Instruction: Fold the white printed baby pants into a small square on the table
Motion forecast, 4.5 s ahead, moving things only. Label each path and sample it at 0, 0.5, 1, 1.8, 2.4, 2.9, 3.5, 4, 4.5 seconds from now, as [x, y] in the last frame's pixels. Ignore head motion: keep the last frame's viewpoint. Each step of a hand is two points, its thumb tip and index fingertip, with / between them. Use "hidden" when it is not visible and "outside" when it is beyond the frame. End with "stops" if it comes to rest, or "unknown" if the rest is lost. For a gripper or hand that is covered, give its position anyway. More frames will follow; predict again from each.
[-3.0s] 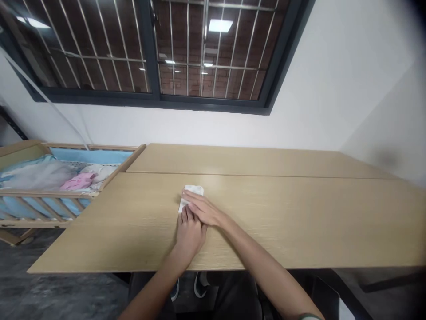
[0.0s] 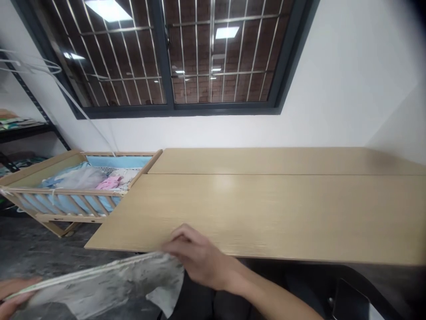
white printed baby pants: [106, 286] [207, 216] [210, 217] [211, 213] [200, 212] [191, 217] [192, 210] stops
right hand: [179, 256]/[158, 252] [229, 178]/[227, 176] [226, 180]/[225, 181] [226, 179]/[228, 180] [214, 168]/[216, 165] [190, 176]/[190, 174] [175, 241]/[165, 227] [191, 181]/[190, 174] [203, 269]/[196, 243]

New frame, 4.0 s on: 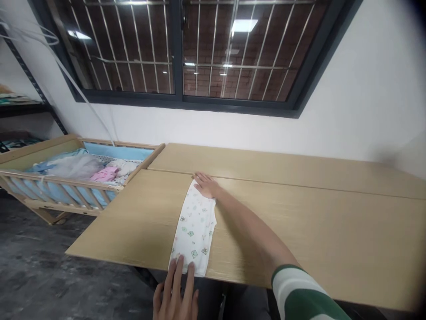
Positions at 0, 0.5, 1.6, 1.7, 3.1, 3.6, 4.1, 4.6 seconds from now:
white printed baby pants: [195, 226] [195, 226] [195, 226] [195, 226] [208, 195] stops
left hand: [187, 287]/[194, 263] [174, 276]/[190, 271] [212, 239]/[204, 224] [211, 241]/[204, 228] [203, 188]/[198, 180] [203, 190]/[199, 178] [206, 200]/[197, 184] [206, 202]/[207, 190]
right hand: [195, 184]/[194, 175] [205, 301]/[197, 264] [195, 220]/[187, 206] [193, 225]/[184, 214] [216, 192]/[218, 192] [214, 193]/[216, 181] [211, 202]/[213, 187] [217, 199]/[212, 191]

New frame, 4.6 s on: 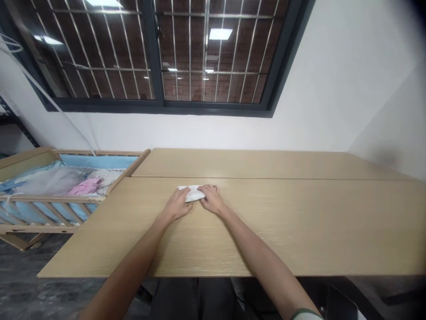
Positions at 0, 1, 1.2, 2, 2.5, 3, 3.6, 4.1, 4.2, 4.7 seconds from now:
white printed baby pants: [192, 193] [202, 201] [202, 200] [201, 205] [201, 204] [166, 238] outside outside outside outside
left hand: [192, 201]/[192, 190] [195, 202]/[195, 199] [208, 212]/[204, 203] [215, 234]/[206, 214] [194, 203]/[188, 206] [155, 238]/[154, 241] outside outside outside unknown
right hand: [202, 198]/[198, 190] [205, 188]/[207, 183] [205, 186]/[204, 178] [196, 197]/[193, 188] [203, 192]/[204, 190] [165, 225]/[166, 218] outside outside outside outside

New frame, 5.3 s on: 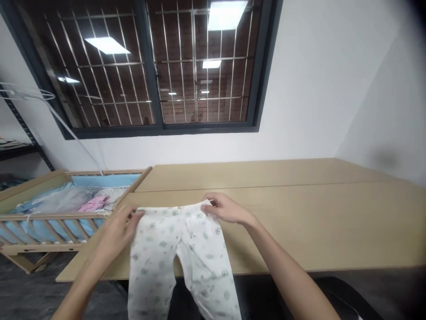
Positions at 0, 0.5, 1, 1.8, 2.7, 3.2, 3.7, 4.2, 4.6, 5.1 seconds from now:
white printed baby pants: [180, 256] [189, 230] [187, 231] [167, 239] [161, 223] [161, 223] [161, 223] [184, 218] [189, 216] [189, 216]
left hand: [141, 212]/[138, 214] [176, 198]/[172, 195] [239, 284]/[228, 263] [155, 266]/[158, 282] [176, 292]/[173, 263] [187, 283]/[183, 257] [167, 271]/[180, 264] [175, 211]/[177, 206] [187, 222]/[184, 212] [192, 246]/[187, 231]
right hand: [202, 207]/[205, 210] [204, 196]/[204, 197] unknown

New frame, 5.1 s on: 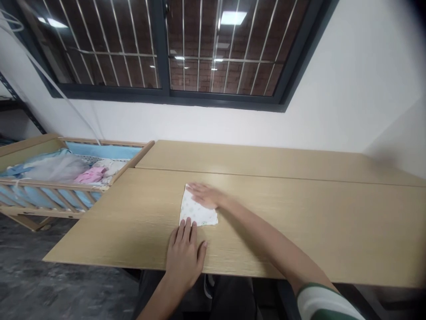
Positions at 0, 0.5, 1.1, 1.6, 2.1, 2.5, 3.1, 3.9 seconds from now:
left hand: [202, 241]/[197, 222] [181, 226]/[186, 222] [182, 194]/[184, 193] [207, 214]/[200, 196] [195, 215]/[194, 198] [188, 203]/[182, 191] [200, 227]/[194, 215] [187, 207]/[181, 209]
right hand: [191, 201]/[184, 191] [203, 213]/[200, 199] [209, 202]/[209, 202] [205, 207]/[201, 193] [209, 214]/[204, 196] [203, 184]/[204, 181] [187, 216]/[176, 207] [197, 194]/[198, 190]

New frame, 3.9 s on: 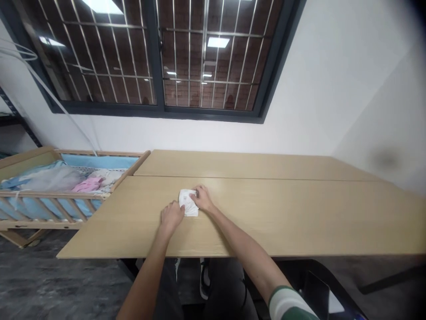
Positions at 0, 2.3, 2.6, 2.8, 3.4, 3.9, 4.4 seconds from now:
white printed baby pants: [189, 203] outside [172, 292] [194, 225] [196, 214] [199, 208] [193, 213]
right hand: [191, 194]/[191, 191] [163, 319]/[155, 304] [214, 211]/[205, 208] [216, 179]/[210, 178] [209, 181]/[207, 180] stops

